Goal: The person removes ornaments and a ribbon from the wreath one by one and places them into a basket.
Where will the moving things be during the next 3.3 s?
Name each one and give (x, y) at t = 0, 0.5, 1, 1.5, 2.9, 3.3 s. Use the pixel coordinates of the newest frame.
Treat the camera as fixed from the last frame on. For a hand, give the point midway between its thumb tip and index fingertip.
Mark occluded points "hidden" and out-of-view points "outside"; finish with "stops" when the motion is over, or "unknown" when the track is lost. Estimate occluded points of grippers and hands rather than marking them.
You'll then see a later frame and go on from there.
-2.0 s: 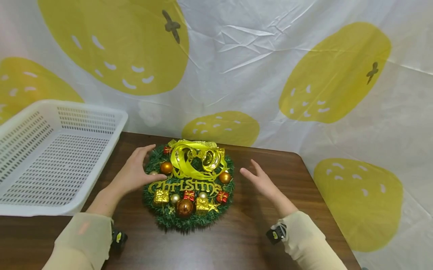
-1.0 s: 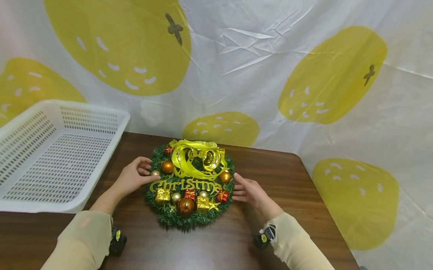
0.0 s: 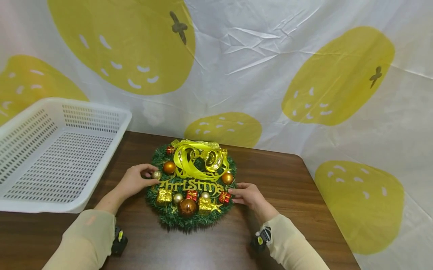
small gold ball ornament: (156, 175) (157, 172) (157, 166) (158, 160) (159, 134) (150, 122)
left hand: (165, 173) (165, 169) (164, 163) (165, 159) (166, 134) (159, 124)

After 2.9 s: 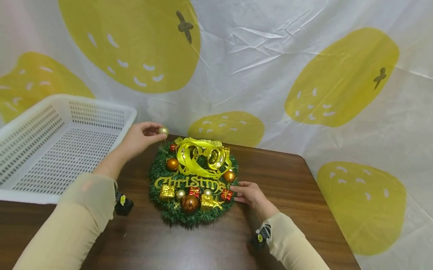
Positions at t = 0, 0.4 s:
small gold ball ornament: (163, 131) (155, 119)
left hand: (170, 132) (163, 121)

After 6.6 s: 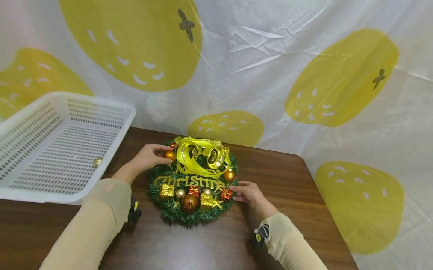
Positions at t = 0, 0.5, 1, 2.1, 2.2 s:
orange ball ornament: (170, 156) (168, 152) (169, 146) (157, 121) (157, 121)
left hand: (178, 154) (176, 150) (177, 144) (166, 121) unknown

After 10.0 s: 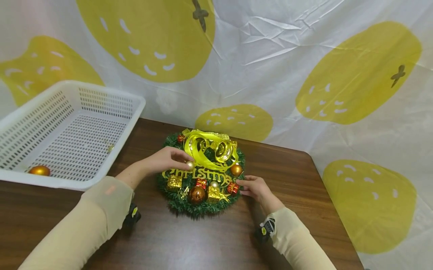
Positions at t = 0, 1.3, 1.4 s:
small gold ball ornament: (189, 164) (174, 133) (170, 130)
left hand: (196, 163) (181, 130) (179, 129)

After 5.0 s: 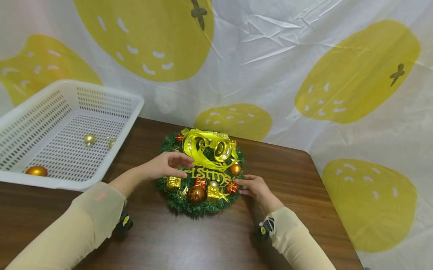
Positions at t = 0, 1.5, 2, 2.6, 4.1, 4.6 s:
large shiny bronze ball ornament: (196, 194) (197, 195) (197, 193) (195, 181) (187, 156) (183, 148)
left hand: (195, 166) (201, 192) (201, 190) (200, 179) (192, 154) (190, 145)

